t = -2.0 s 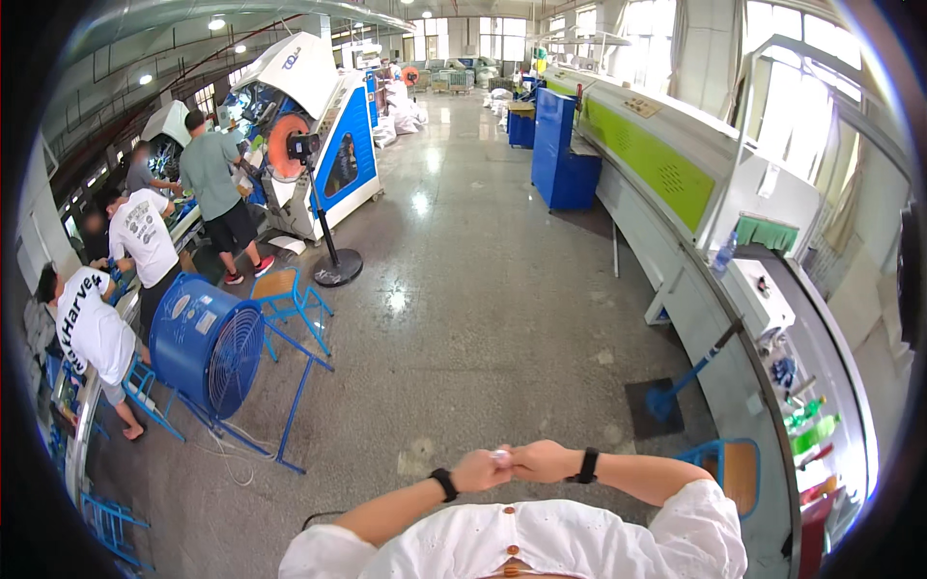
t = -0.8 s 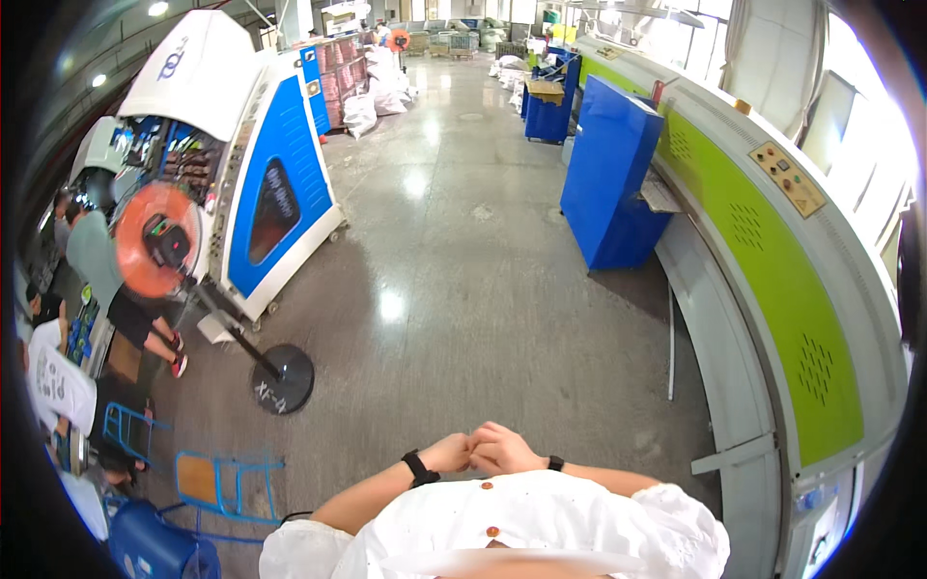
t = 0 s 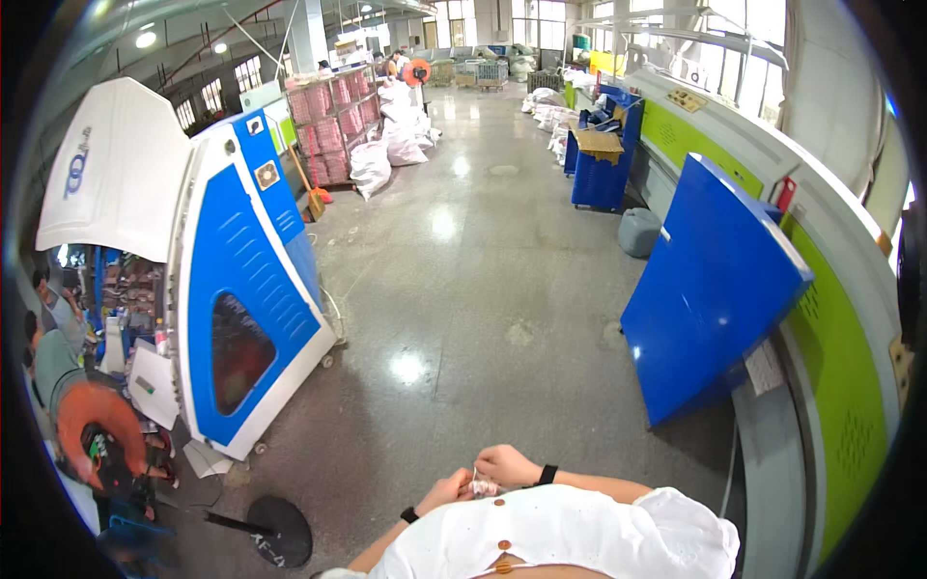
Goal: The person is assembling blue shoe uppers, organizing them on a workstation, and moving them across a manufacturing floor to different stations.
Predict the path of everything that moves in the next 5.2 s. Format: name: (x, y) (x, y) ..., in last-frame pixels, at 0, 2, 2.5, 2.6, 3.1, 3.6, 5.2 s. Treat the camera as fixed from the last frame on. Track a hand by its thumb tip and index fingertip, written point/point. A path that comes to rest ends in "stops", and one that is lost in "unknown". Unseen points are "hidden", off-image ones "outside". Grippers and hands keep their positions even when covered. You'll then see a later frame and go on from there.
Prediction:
small pink and white plastic packet: (482, 486) (487, 119) (497, 105) (497, 103) (482, 99) (485, 86) hidden
left hand: (476, 491)/(474, 480) (489, 120)/(487, 122) (496, 101)/(495, 103) (495, 99)/(495, 100) (481, 100)/(479, 100) (483, 86)/(483, 87) (457, 99)/(454, 101)
right hand: (477, 465)/(480, 466) (488, 116)/(489, 117) (500, 105)/(499, 107) (498, 104)/(497, 105) (480, 96)/(482, 97) stops

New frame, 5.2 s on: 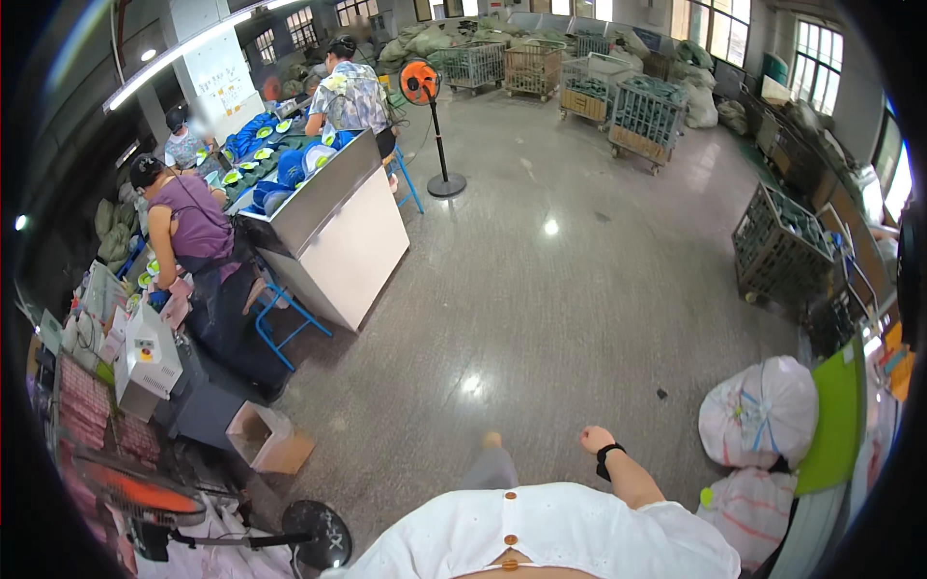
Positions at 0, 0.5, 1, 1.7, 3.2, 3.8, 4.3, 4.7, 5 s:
left hand: (407, 515)/(400, 512) (443, 300)/(439, 301) (456, 259)/(448, 263) (492, 129)/(487, 132) (441, 121)/(436, 126) (422, 109)/(421, 113) (388, 91)/(389, 93) (376, 85)/(378, 87) (359, 81)/(360, 82)
right hand: (582, 438)/(583, 437) (583, 340)/(585, 348) (569, 245)/(570, 251) (553, 170)/(555, 175) (492, 97)/(493, 100) (440, 88)/(441, 91) (429, 88)/(431, 90) (389, 91)/(389, 93) (376, 93)/(377, 95)

